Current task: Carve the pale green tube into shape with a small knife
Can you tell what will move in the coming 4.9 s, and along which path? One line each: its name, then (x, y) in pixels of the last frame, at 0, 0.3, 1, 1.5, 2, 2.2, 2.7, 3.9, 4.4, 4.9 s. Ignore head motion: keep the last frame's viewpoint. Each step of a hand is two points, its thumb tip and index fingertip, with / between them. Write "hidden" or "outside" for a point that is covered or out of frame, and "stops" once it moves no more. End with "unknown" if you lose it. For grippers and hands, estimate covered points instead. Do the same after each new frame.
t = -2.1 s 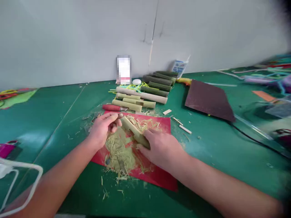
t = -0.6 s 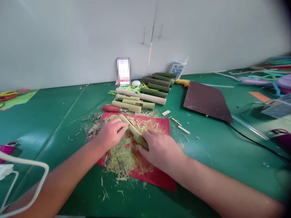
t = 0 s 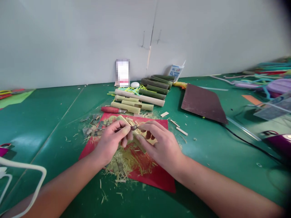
small dark knife blade: (133, 128) (135, 131) (131, 133) (116, 122) (119, 125) (115, 124) (115, 123) (123, 134) stops
left hand: (130, 127)/(130, 132) (135, 132)/(134, 136) (136, 136)/(137, 134) (120, 121)/(122, 119) (123, 125)/(123, 121) (119, 124)/(123, 121) (122, 121)/(123, 121) (125, 128)/(127, 129) (125, 126)/(126, 127) (125, 125)/(125, 128)
right hand: (141, 135)/(139, 129) (140, 136)/(138, 132) (142, 136)/(139, 139) (139, 144)/(145, 141) (139, 145)/(144, 143) (139, 145)/(145, 144) (138, 146)/(144, 145) stops

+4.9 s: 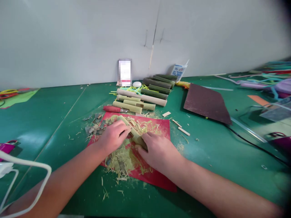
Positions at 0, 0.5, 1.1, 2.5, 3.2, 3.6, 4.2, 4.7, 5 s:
small dark knife blade: (123, 132) (127, 137) (135, 139) (115, 118) (118, 125) (120, 129) (118, 123) (119, 124) (115, 118)
left hand: (126, 123)/(127, 126) (129, 127)/(130, 130) (131, 132)/(133, 133) (125, 120)/(125, 122) stops

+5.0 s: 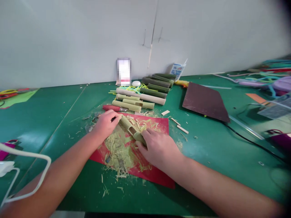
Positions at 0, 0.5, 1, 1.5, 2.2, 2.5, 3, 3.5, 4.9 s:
pale green bamboo tube with a slot: (133, 131) (133, 131) (133, 131) (133, 131) (132, 131) (129, 128) (130, 129) (132, 130) (132, 133)
small dark knife blade: (114, 119) (114, 119) (114, 119) (119, 125) (117, 125) (117, 125) (114, 121) (113, 120) (118, 127)
right hand: (140, 142)/(144, 142) (140, 141)/(144, 142) (140, 141)/(144, 142) (139, 142)/(143, 138) (139, 143)/(143, 144) (140, 141)/(144, 143) (136, 141)/(139, 137) (139, 143)/(141, 140) (140, 143)/(141, 141)

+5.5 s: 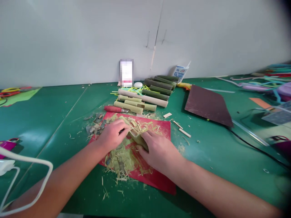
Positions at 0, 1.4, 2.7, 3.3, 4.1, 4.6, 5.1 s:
small dark knife blade: (122, 131) (116, 120) (118, 123) (122, 133) (120, 130) (122, 133) (123, 133)

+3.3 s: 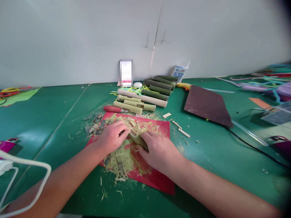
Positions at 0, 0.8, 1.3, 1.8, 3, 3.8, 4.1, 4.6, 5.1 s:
small dark knife blade: (122, 133) (120, 130) (122, 133) (122, 133) (120, 130) (117, 124) (117, 123) (123, 131) (119, 125)
left hand: (126, 125)/(126, 128) (126, 124)/(126, 127) (126, 126)/(126, 129) (126, 126)/(127, 127) (125, 124)/(126, 127) (123, 123)/(126, 122) (127, 125)/(128, 126) (129, 128)/(130, 128) (126, 123)/(129, 121)

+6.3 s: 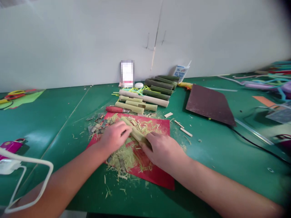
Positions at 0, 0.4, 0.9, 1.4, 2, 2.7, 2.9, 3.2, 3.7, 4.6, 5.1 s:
small dark knife blade: (124, 132) (121, 130) (122, 131) (118, 127) (117, 123) (117, 123) (126, 134) (118, 123) (134, 141) (116, 124) (122, 128)
left hand: (129, 129)/(131, 129) (128, 127)/(129, 128) (128, 128)/(129, 128) (126, 128)/(128, 127) (124, 122)/(125, 122) (123, 121)/(124, 121) (131, 130)/(133, 130) (125, 122)/(126, 122) (136, 136)/(138, 136) (124, 123)/(125, 123) (129, 127)/(130, 129)

